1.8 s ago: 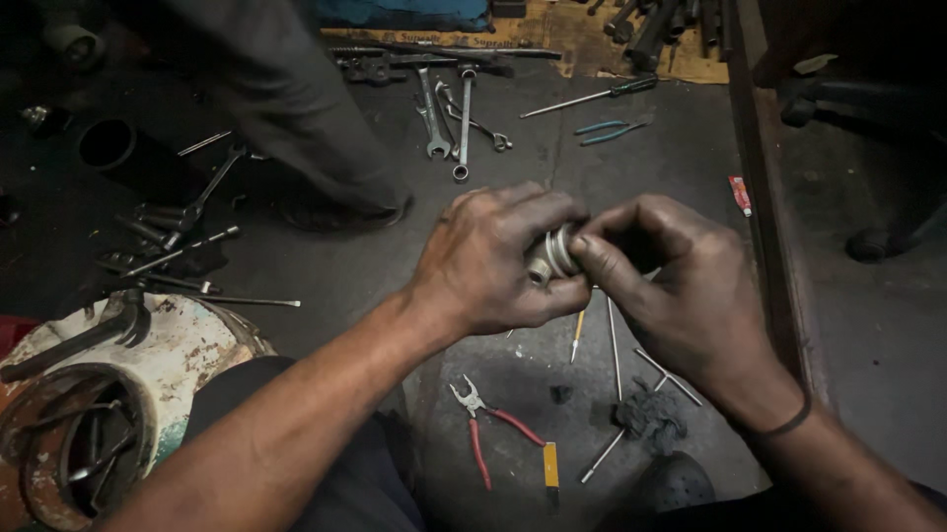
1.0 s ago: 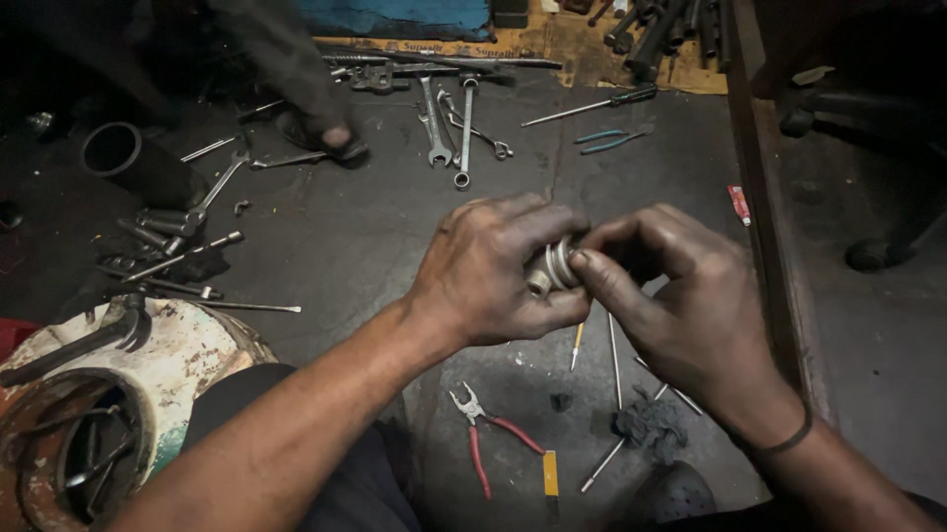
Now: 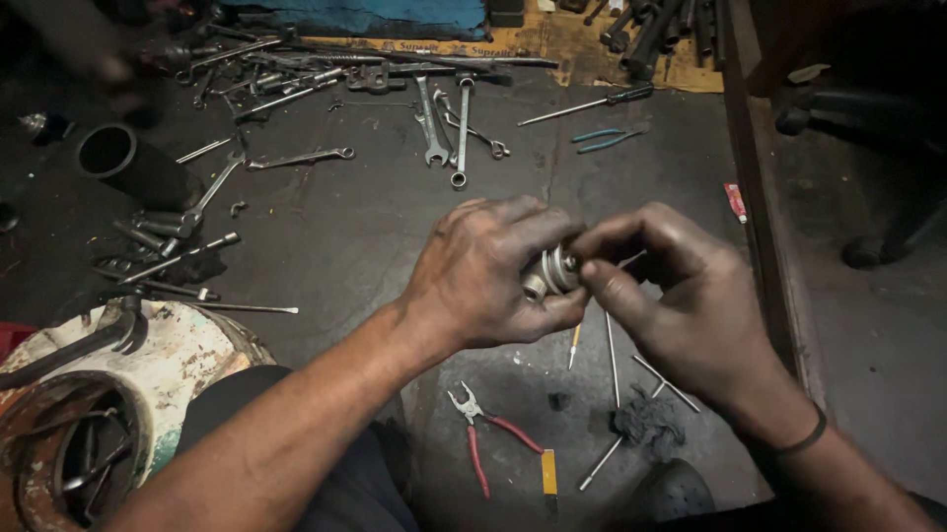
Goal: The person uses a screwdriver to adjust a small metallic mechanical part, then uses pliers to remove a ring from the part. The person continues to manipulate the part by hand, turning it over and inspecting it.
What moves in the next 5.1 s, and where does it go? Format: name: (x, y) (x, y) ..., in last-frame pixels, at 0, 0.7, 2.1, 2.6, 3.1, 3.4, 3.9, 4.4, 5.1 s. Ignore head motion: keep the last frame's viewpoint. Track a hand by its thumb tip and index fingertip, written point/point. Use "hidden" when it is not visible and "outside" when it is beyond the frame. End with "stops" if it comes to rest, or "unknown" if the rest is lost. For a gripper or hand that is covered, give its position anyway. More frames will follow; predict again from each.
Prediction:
metal valve body with side port: (534, 278) (535, 280) (534, 279) (532, 278) (530, 276) (514, 283) (524, 285) (522, 272) (527, 289)
round metal cap: (562, 269) (562, 271) (563, 267) (561, 266) (559, 263) (547, 266) (557, 267) (787, 161) (577, 292)
small metal screw: (571, 265) hidden (573, 261) (569, 258) (598, 235) (654, 271) hidden hidden hidden
left hand: (581, 287)/(575, 240) (578, 290)/(576, 243) (579, 288)/(578, 234) (575, 285)/(576, 234) (576, 285)/(572, 231) (574, 289)/(554, 227) (598, 305)/(563, 223) (588, 298)/(552, 174) (594, 341)/(545, 203)
right hand: (585, 269)/(583, 245) (587, 276)/(578, 255) (586, 262)/(589, 240) (582, 261)/(596, 239) (619, 257)/(614, 232) (682, 258)/(659, 230) (546, 311)/(586, 225) (821, 170)/(753, 174) (581, 345)/(604, 254)

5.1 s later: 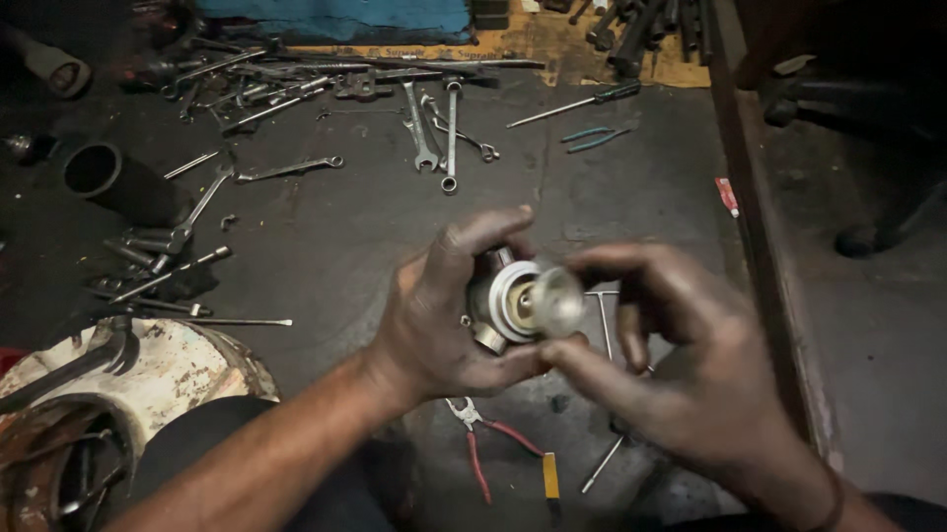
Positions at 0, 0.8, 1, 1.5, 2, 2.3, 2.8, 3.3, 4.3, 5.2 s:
metal valve body with side port: (503, 303) (492, 319) (488, 318) (485, 319) (481, 312) (462, 293) (466, 298) (486, 309) (491, 310) (504, 323)
round metal cap: (555, 303) (527, 307) (522, 304) (520, 306) (513, 299) (494, 275) (501, 282) (514, 293) (518, 296) (524, 312)
small metal screw: hidden hidden hidden (617, 277) (572, 306) (599, 268) (586, 272) (523, 292) (524, 295) hidden
left hand: (573, 353)/(516, 216) (572, 353)/(524, 263) (563, 337)/(516, 262) (559, 331)/(517, 260) (543, 323)/(499, 258) (528, 299)/(483, 235) (529, 305)/(487, 251) (545, 324)/(506, 259) (546, 320)/(504, 270) (550, 322)/(512, 281)
right hand: (561, 357)/(581, 264) (526, 374)/(541, 271) (605, 289)/(599, 254) (638, 261)/(630, 225) (588, 308)/(584, 275) (624, 260)/(624, 240) (606, 266)/(599, 244) (545, 305)/(540, 278) (542, 307)/(547, 288) (540, 307)/(554, 300)

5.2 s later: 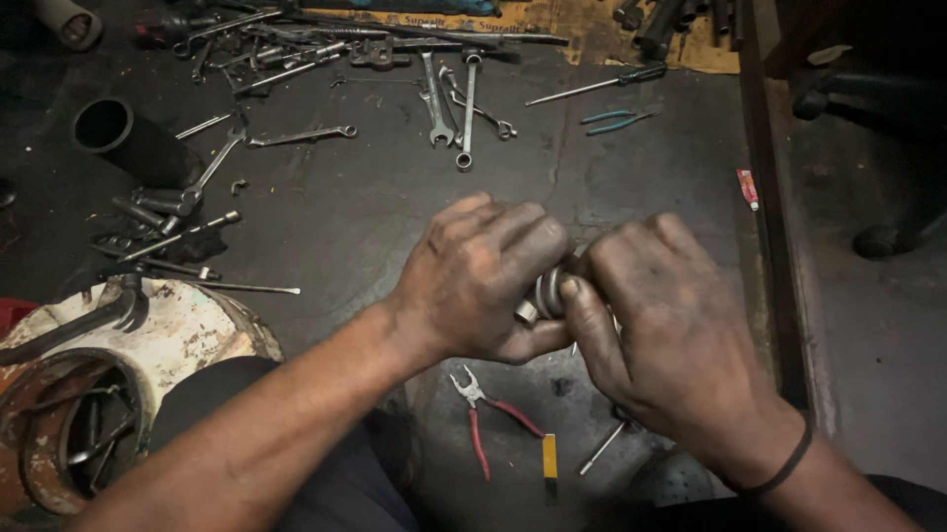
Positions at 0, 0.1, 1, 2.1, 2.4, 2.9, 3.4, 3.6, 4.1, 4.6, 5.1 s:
round metal cap: (553, 293) (555, 291) (554, 283) (555, 284) (555, 283) (556, 285) (555, 285) (557, 284) (556, 282) stops
left hand: (579, 305)/(543, 259) (577, 308)/(545, 263) (583, 304)/(542, 255) (576, 304)/(541, 257) (582, 311)/(542, 257) (578, 307)/(542, 255) (578, 305)/(543, 255) (577, 310)/(545, 256) (579, 309)/(544, 254) (583, 315)/(560, 201) (581, 312)/(565, 201)
right hand: (572, 288)/(587, 282) (566, 283)/(584, 291) (575, 286)/(593, 275) (579, 288)/(587, 267) (581, 291)/(584, 272) (579, 288)/(586, 269) (578, 287)/(586, 267) (577, 284)/(593, 270) (574, 285)/(591, 276) (566, 309)/(582, 240) (563, 311)/(579, 241)

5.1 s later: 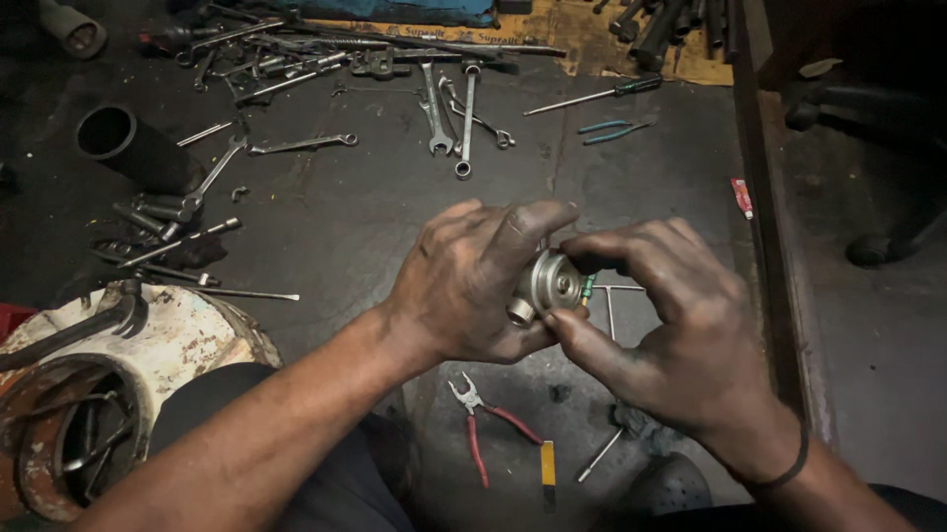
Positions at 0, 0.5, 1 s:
right hand: (562, 317)/(577, 248) (557, 324)/(585, 237) (573, 297)/(577, 278)

